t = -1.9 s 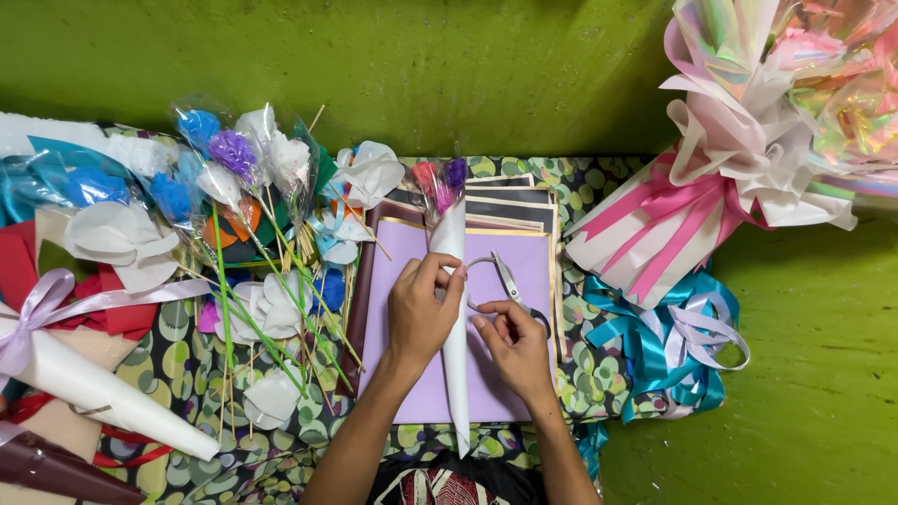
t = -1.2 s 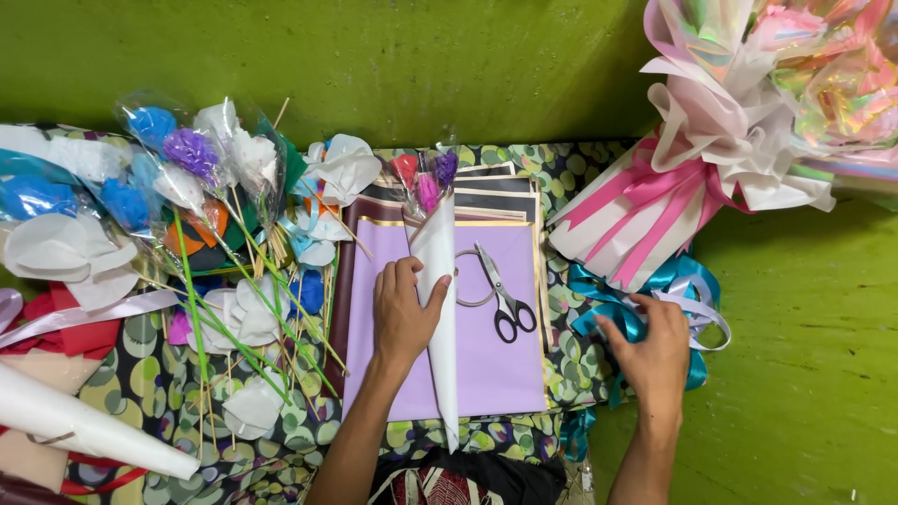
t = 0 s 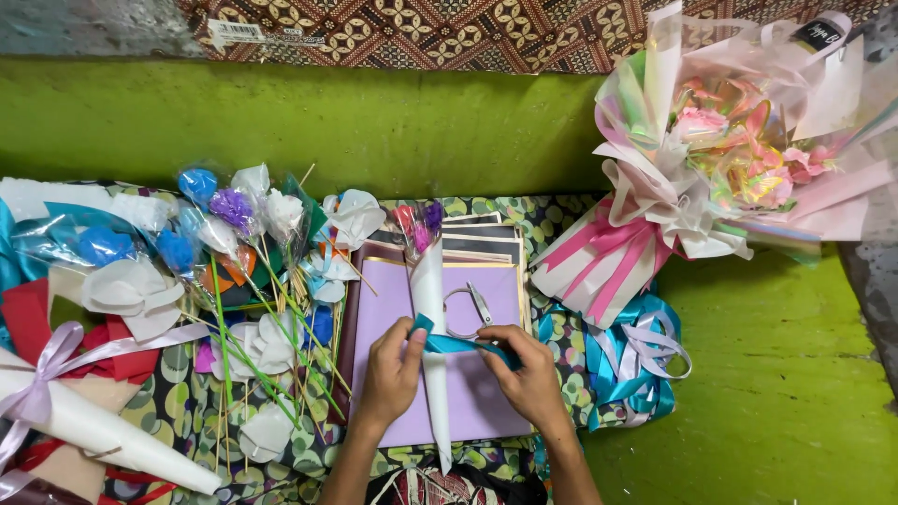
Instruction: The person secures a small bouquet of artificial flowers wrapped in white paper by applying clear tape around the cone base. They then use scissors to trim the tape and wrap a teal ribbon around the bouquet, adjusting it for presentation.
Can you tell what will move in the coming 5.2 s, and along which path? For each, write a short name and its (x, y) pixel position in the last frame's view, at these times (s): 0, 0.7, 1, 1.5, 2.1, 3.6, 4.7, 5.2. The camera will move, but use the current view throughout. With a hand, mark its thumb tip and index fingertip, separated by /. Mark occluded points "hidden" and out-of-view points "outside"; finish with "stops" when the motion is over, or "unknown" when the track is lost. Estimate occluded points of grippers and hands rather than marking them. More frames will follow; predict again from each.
small flower bouquet in white paper cone: (429, 311) (429, 311) (429, 311) (429, 311) (431, 308) (494, 321) (429, 307) (429, 307)
teal satin ribbon strip: (460, 345) (465, 339) (448, 327) (443, 341) (493, 327) (455, 314) (467, 309) (459, 304)
left hand: (422, 334)/(419, 349) (286, 326)/(313, 329) (263, 331)/(304, 334) (258, 323)/(280, 310) (369, 331)/(376, 299) (342, 305)/(371, 297) (333, 335)/(368, 326) (329, 352)/(373, 339)
right hand: (484, 350)/(478, 336) (616, 346)/(602, 321) (574, 344)/(575, 338) (565, 335)/(565, 335) (412, 386)/(448, 348) (529, 399)/(529, 367) (470, 329)/(461, 354) (491, 310)/(482, 314)

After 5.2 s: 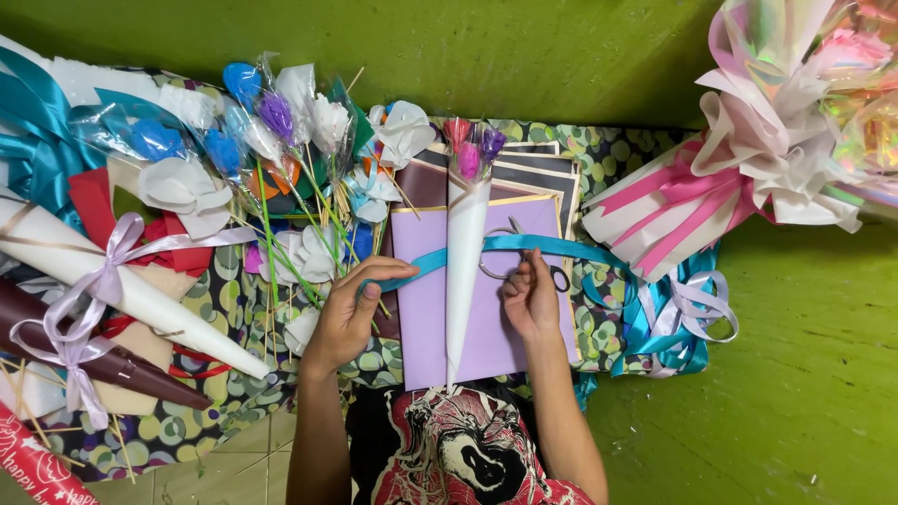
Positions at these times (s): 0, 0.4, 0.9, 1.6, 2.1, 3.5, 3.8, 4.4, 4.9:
small flower bouquet in white paper cone: (464, 240) (464, 240) (464, 240) (464, 240) (464, 240) (463, 232) (479, 220) (487, 226) (487, 226)
teal satin ribbon strip: (505, 243) (496, 246) (497, 241) (509, 241) (520, 237) (528, 248) (542, 249) (526, 240) (534, 240)
left hand: (371, 278)/(414, 270) (330, 268)/(375, 243) (333, 274)/(385, 247) (375, 237)/(418, 224) (351, 214)/(394, 191) (464, 268)/(441, 252) (485, 252)/(463, 247) (418, 202)/(438, 229) (427, 260)/(458, 296)
right hand: (534, 249)/(524, 252) (518, 260)/(520, 258) (516, 258)/(520, 239) (571, 257)/(583, 240) (667, 250)/(709, 248) (610, 225)/(590, 220) (615, 225)/(596, 218) (596, 243)/(570, 211) (609, 271)/(599, 244)

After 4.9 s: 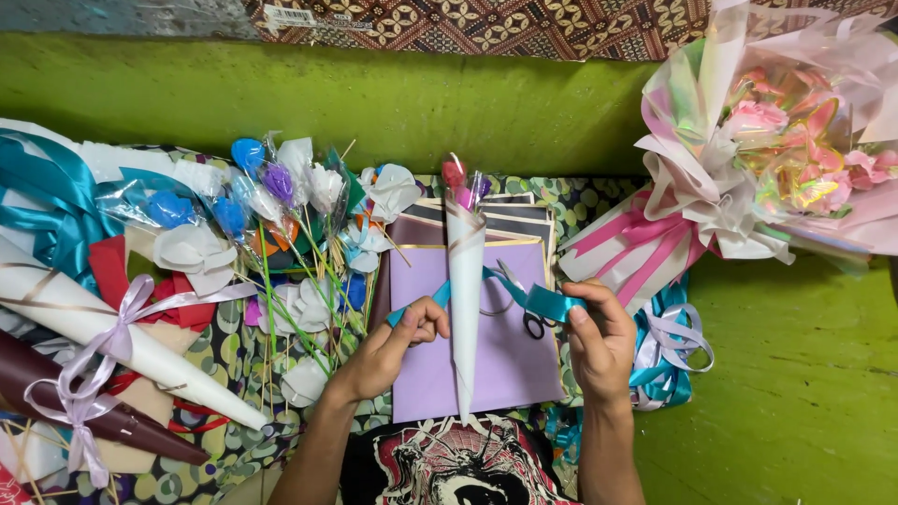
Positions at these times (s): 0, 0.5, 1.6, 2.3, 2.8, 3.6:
teal satin ribbon strip: (508, 285) (499, 272) (488, 277) (486, 283) (480, 285) (502, 264)
left hand: (413, 308)/(443, 339) (383, 293)/(394, 283) (463, 282)/(434, 258) (450, 283)/(431, 258) (424, 246)/(431, 253) (498, 276)/(490, 270)
right hand: (577, 309)/(567, 285) (583, 306)/(594, 292) (488, 275)/(495, 274) (491, 278)/(501, 281) (505, 268)/(504, 263) (520, 276)/(514, 268)

